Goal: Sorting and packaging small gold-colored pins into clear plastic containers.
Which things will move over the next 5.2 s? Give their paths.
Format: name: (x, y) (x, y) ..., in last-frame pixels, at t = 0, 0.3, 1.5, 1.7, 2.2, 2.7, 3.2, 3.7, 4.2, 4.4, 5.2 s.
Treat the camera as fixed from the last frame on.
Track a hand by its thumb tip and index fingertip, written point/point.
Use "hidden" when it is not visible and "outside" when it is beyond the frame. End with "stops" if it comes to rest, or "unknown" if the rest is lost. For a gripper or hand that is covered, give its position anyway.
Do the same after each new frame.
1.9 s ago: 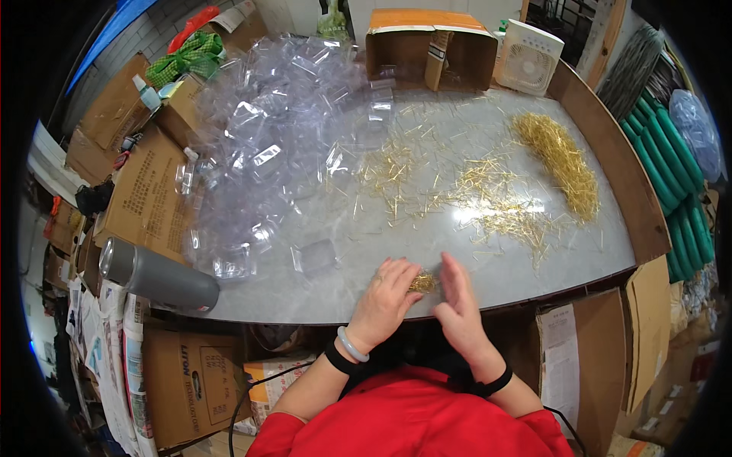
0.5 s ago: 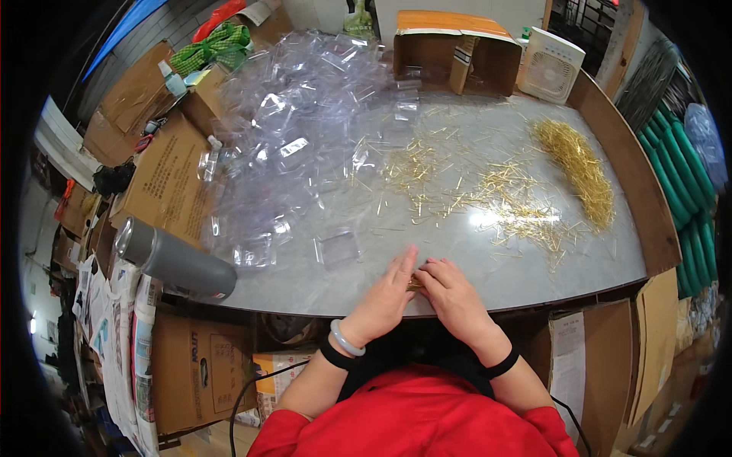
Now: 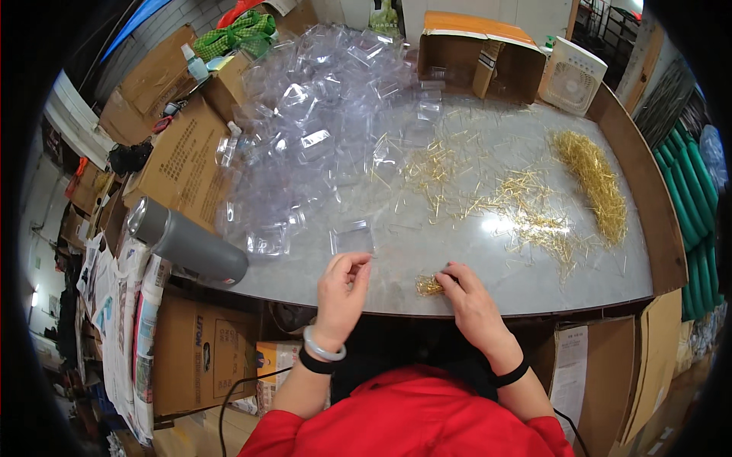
clear plastic container: (352, 238) (352, 238) (352, 238) (352, 238) (352, 238) (352, 241) (416, 345) (415, 340) (425, 296) (435, 290) (445, 293)
bunch of gold pins: (430, 284) (429, 284) (431, 288) (431, 287) (431, 282) (438, 286) (435, 286) (414, 338) (425, 295) (435, 291) (443, 296)
left hand: (376, 280)/(375, 258) (417, 300)/(414, 270) (422, 303)/(415, 268) (423, 300)/(417, 267) (425, 295)/(427, 263) (331, 246)/(323, 249) (403, 345)/(396, 346) (409, 349)/(404, 334) (419, 311)/(415, 274) (422, 309)/(415, 268) (437, 310)/(435, 272)
right hand: (453, 295)/(441, 275) (447, 295)/(445, 268) (444, 298)/(441, 278) (445, 299)/(442, 276) (445, 296)/(442, 273) (452, 294)/(445, 276) (451, 293)/(444, 277) (437, 343)/(424, 326) (442, 301)/(432, 281) (445, 300)/(445, 269) (464, 290)/(461, 278)

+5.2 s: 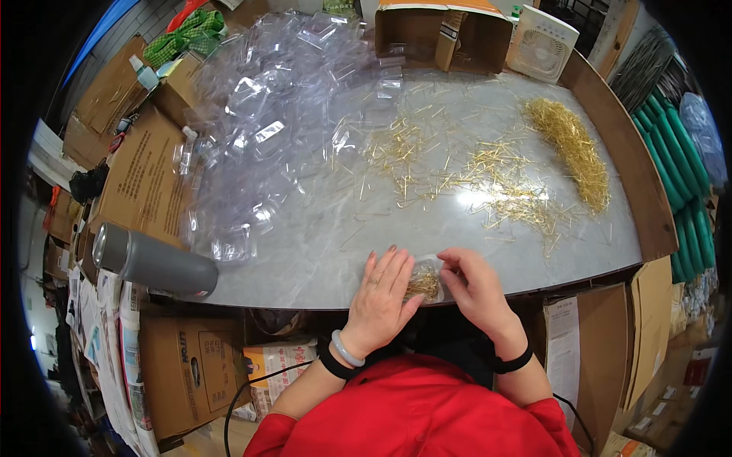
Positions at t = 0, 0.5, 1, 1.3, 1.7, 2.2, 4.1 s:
clear plastic container: (422, 282) (423, 278) (415, 279) (410, 283) (403, 286) (411, 280) (348, 248)
bunch of gold pins: (422, 282) (423, 273) (414, 279) (409, 284) (401, 288) (414, 279) (348, 248)
bunch of gold pins: (397, 147) (397, 147) (397, 147) (397, 147) (397, 147) (397, 147) (424, 225)
left hand: (418, 297)/(411, 258) (417, 296)/(413, 258) (417, 299)/(405, 266) (420, 306)/(404, 261) (417, 305)/(399, 255) (422, 301)/(410, 259) (393, 306)/(390, 284)
right hand: (444, 275)/(439, 262) (433, 279)/(438, 261) (424, 288)/(428, 269) (423, 282)/(428, 267) (420, 281)/(420, 270) (437, 225)/(430, 210) (420, 276)/(431, 230)

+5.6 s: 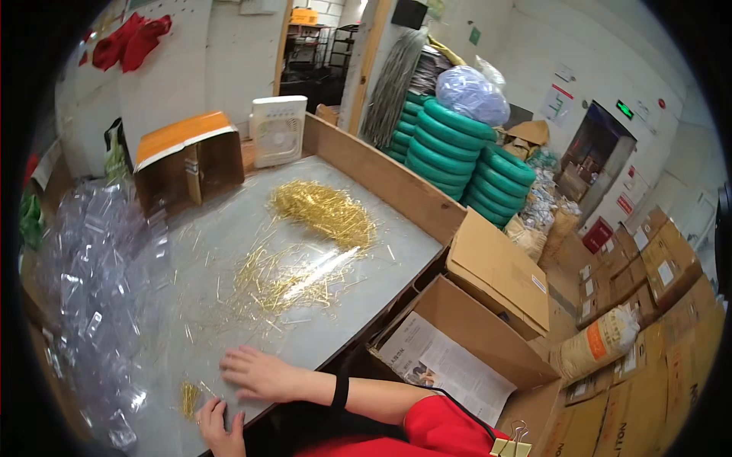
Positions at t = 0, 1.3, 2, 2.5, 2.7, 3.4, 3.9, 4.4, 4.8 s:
bunch of gold pins: hidden (242, 378) (242, 385) (252, 386) (248, 387) (243, 394) (241, 391) (255, 378) (258, 381)
left hand: (238, 416)/(224, 404) (260, 400)/(230, 374) (256, 401)/(223, 378) (262, 399)/(233, 373) (261, 398)/(234, 372) (247, 414)/(221, 393) (251, 405)/(227, 383) (262, 399)/(238, 372) (262, 396)/(247, 376)
right hand: (242, 380)/(230, 369) (258, 385)/(245, 363) (263, 391)/(242, 368) (268, 388)/(240, 365) (269, 382)/(245, 367) (261, 399)/(240, 378) (259, 400)/(232, 376) (275, 380)/(257, 357) (276, 392)/(247, 360)

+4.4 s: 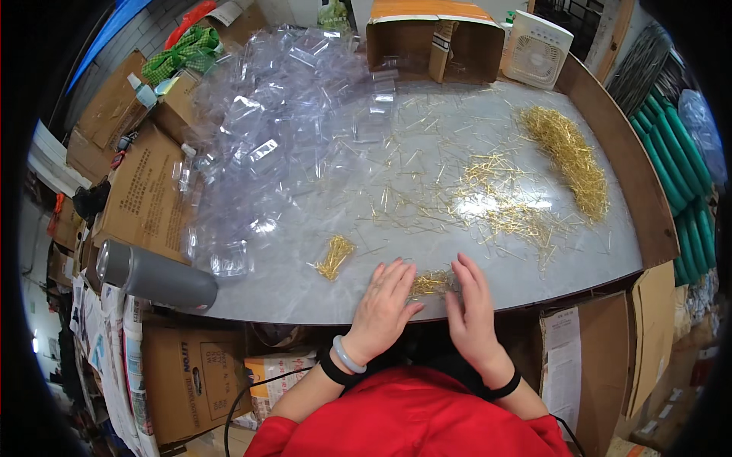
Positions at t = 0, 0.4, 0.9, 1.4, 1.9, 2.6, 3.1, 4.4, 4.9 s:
clear plastic container: (334, 257) (334, 257) (334, 257) (334, 257) (334, 257) (334, 257) (334, 257) (334, 257) (346, 313)
bunch of gold pins: (334, 257) (334, 257) (334, 257) (334, 257) (334, 257) (334, 257) (334, 257) (334, 257) (343, 314)
bunch of gold pins: (430, 283) (430, 287) (431, 283) (426, 284) (424, 287) (427, 288) (400, 293) stops
left hand: (417, 305)/(414, 267) (419, 302)/(421, 276) (421, 300)/(423, 275) (424, 299)/(422, 268) (423, 301)/(420, 272) (422, 302)/(423, 270) (396, 311)/(383, 265) (314, 275)/(320, 282) (321, 321)/(328, 327)
right hand: (447, 297)/(448, 265) (437, 307)/(435, 262) (445, 286)/(448, 272) (447, 272)/(441, 261) (461, 278)/(451, 268) (439, 285)/(430, 268) (414, 300)/(407, 281) (421, 300)/(416, 289) (426, 300)/(412, 286)

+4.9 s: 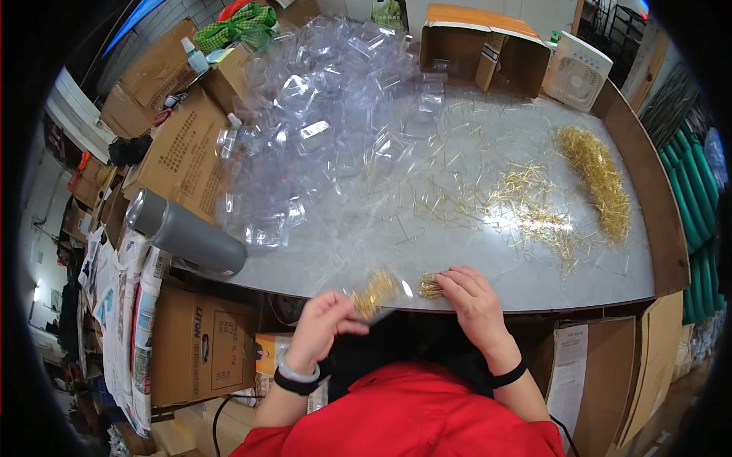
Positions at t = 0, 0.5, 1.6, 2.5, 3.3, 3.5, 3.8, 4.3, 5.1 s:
clear plastic container: (376, 294) (418, 329) (435, 284) stops
bunch of gold pins: (373, 294) (415, 328) (434, 284) stops
bunch of gold pins: (431, 286) (424, 323) hidden hidden hidden hidden hidden hidden hidden
left hand: (347, 301)/(353, 308) (397, 328)/(400, 334) (430, 301)/(422, 266) (435, 300)/(432, 270) (434, 301)/(434, 269) (435, 301)/(434, 268) (435, 300)/(429, 272) (436, 299)/(433, 269) (437, 300)/(435, 270)
right hand: (451, 293)/(440, 277) (439, 320)/(426, 308) (445, 296)/(455, 265) (461, 280)/(463, 262) (469, 280)/(467, 269) (468, 283)/(469, 270) (458, 286)/(460, 273) (458, 278)/(459, 262) (453, 266)/(453, 249)

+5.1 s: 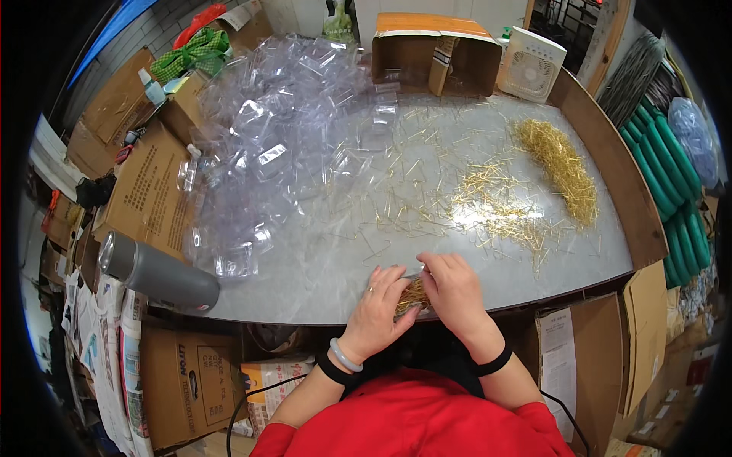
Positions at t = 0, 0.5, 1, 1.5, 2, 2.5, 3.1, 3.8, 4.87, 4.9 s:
bunch of gold pins: (413, 294) (414, 295) (414, 293) (414, 294) (413, 294) (411, 294) (399, 296) (399, 285) (410, 297) (410, 296)
left hand: (414, 310)/(408, 281) (415, 310)/(409, 281) (413, 309)/(407, 280) (414, 309)/(410, 280) (411, 310)/(409, 281) (411, 310)/(411, 279) (394, 306)/(389, 275) (391, 296)/(386, 291) (401, 308)/(397, 302) (400, 307)/(397, 302)
right hand: (426, 275)/(423, 258) (426, 300)/(433, 270) (429, 307)/(434, 292) (433, 295)/(436, 288) (431, 303)/(432, 282) (429, 302)/(422, 288) (413, 323)/(407, 285) (410, 313)/(410, 282) (413, 319)/(417, 307) (414, 318)/(418, 306)

